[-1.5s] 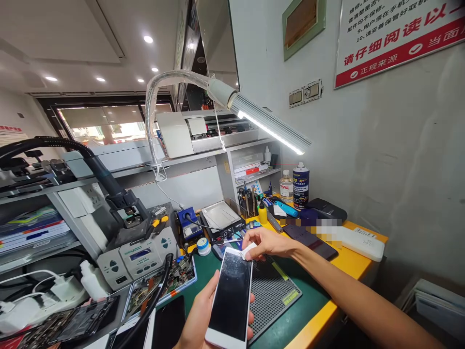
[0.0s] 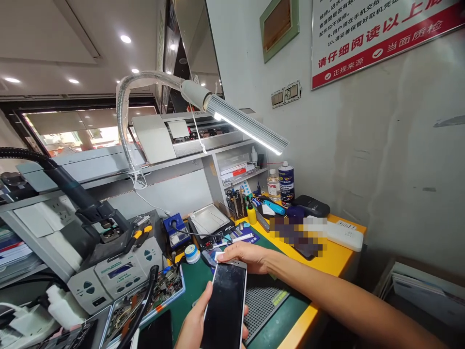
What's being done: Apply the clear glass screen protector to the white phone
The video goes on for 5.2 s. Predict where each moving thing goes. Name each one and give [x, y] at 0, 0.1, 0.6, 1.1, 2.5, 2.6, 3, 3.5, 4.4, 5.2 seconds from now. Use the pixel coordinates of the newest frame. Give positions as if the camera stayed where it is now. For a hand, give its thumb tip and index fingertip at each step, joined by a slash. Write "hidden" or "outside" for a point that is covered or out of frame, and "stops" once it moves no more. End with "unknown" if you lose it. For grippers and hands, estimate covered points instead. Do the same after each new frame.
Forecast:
white smartphone: [225, 305] [222, 304] [210, 296] [206, 298] [192, 286] [191, 284] [191, 286] [195, 283] [212, 296] [205, 296]
small white cleaning wipe: [219, 257] [220, 256] [225, 252] [219, 271] [208, 316] [208, 315] [193, 327] [187, 338] [209, 253] [216, 246]
left hand: [216, 279]/[250, 313] [215, 279]/[246, 308] [208, 276]/[226, 284] [207, 279]/[214, 279] [186, 270]/[199, 271] [184, 271]/[200, 272] [177, 272]/[199, 266] [176, 276]/[203, 259] [202, 282]/[212, 264] [188, 274]/[221, 278]
right hand: [217, 261]/[226, 263] [218, 260]/[226, 261] [221, 253]/[230, 258] [216, 274]/[234, 279] [210, 320]/[230, 320] [210, 322]/[227, 319] [192, 339]/[201, 310] [186, 346]/[194, 284] [204, 256]/[211, 266] [213, 243]/[214, 269]

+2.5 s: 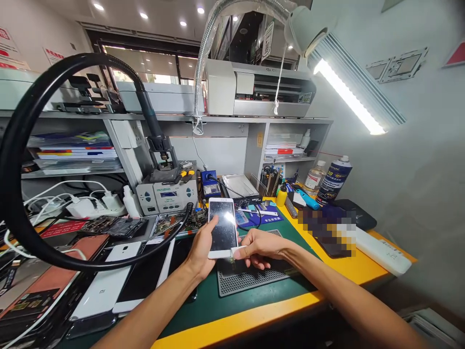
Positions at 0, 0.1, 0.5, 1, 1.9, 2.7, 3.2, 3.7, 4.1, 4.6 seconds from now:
white smartphone: [222, 228] [222, 227] [223, 227] [226, 227] [239, 241] [234, 239] [232, 239] stops
small white cleaning wipe: [235, 253] [234, 253] [222, 255] [216, 259] [247, 209] [255, 206] [253, 207] [252, 210] [252, 215] [248, 229]
left hand: [221, 215]/[230, 220] [219, 215]/[231, 221] [214, 213]/[234, 216] [213, 215]/[235, 213] [236, 228]/[242, 220] [225, 217]/[247, 234] [227, 219]/[247, 234] [227, 218]/[246, 232] stops
right hand: [234, 257]/[247, 265] [233, 258]/[245, 263] [220, 262]/[225, 248] [215, 263]/[222, 228] [244, 209]/[242, 220] [254, 202]/[245, 223] [252, 206]/[244, 221] [252, 208]/[244, 220] [250, 217]/[245, 221] [246, 236]/[240, 222]

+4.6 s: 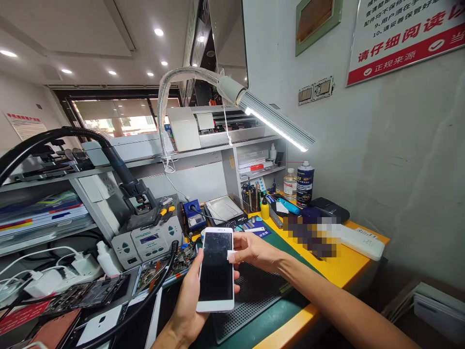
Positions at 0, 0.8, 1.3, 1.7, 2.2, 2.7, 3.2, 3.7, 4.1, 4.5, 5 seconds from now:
white smartphone: [217, 269] [218, 269] [218, 269] [212, 264] [204, 259] [201, 258] [198, 259] [200, 256] [205, 256] [215, 253] [224, 272]
small white cleaning wipe: [231, 256] [232, 244] [232, 235] [225, 249] [219, 276] [221, 281] [214, 284] [203, 296] [203, 295] [207, 279] [224, 242]
left hand: [207, 249]/[230, 258] [210, 250]/[231, 258] [209, 250]/[232, 257] [203, 247]/[221, 245] [191, 245]/[208, 239] [187, 245]/[209, 238] [182, 245]/[206, 239] [184, 247]/[204, 239] [195, 249]/[212, 241] [197, 250]/[221, 240] [209, 258]/[225, 248]
right hand: [229, 264]/[223, 250] [229, 246]/[236, 253] [228, 235]/[232, 252] [222, 250]/[229, 266] [217, 281]/[225, 298] [219, 289]/[225, 295] [210, 292]/[220, 292] [200, 303]/[207, 285] [198, 303]/[203, 285] [205, 287]/[206, 261] [220, 243]/[222, 248]

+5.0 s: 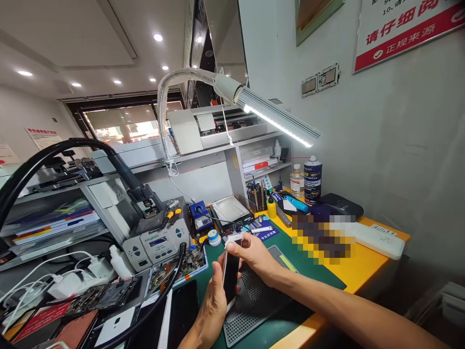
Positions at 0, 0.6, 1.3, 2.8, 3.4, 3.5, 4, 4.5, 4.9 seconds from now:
white smartphone: [231, 274] [230, 272] [202, 261] [215, 271] [220, 273] [220, 273] [221, 277] [226, 282] [227, 283]
small white cleaning wipe: [230, 244] [234, 232] [251, 229] [252, 253] [250, 254] stops
left hand: [216, 261]/[232, 250] [219, 258]/[233, 254] [187, 247]/[210, 239] [201, 249]/[222, 248] [202, 249]/[222, 246] [201, 249]/[221, 245] [201, 251]/[222, 245] [206, 254]/[228, 251] [207, 255]/[228, 251]
right hand: [226, 245]/[228, 250] [233, 231]/[233, 251] [245, 226]/[256, 242] [248, 248]/[259, 252] [234, 267]/[249, 270] [233, 266]/[247, 265] [229, 341]/[215, 291] [229, 336]/[221, 300] [228, 334]/[221, 301]

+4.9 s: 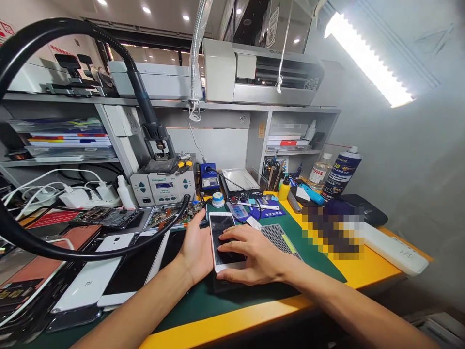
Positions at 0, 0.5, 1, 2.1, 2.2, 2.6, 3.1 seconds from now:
clear plastic screen film: [225, 238] [225, 237] [224, 235] [224, 233] [224, 232] [224, 228] [225, 227]
right hand: [220, 282]/[218, 254] [220, 281]/[219, 253] [222, 268]/[223, 245] [232, 245]/[230, 248] [232, 244]/[230, 247] [233, 241]/[232, 246] [236, 240]/[233, 245]

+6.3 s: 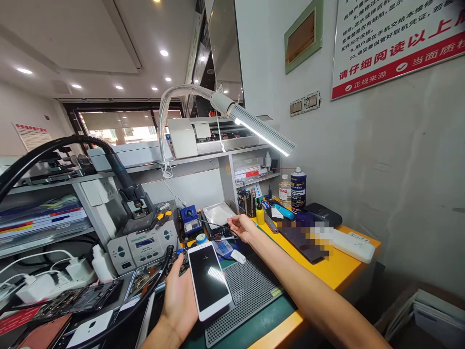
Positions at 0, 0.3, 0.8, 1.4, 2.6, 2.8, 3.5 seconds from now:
white smartphone: [209, 280] [209, 281] [208, 272] [214, 281] [219, 300] stops
small white cleaning wipe: [238, 257] [238, 257] [238, 257] [238, 257] [237, 272] [237, 275] [246, 318]
left hand: [188, 253]/[206, 247] [189, 253]/[207, 245] [184, 251]/[205, 249] [190, 246]/[203, 266] [198, 261]/[187, 285] [199, 269]/[193, 284] [196, 324]/[203, 284]
right hand: [230, 212]/[229, 215] [227, 215]/[226, 217] [239, 201]/[239, 203] [236, 251]/[244, 249] [253, 277]/[237, 274] [256, 281]/[238, 277] [266, 325]/[247, 318]

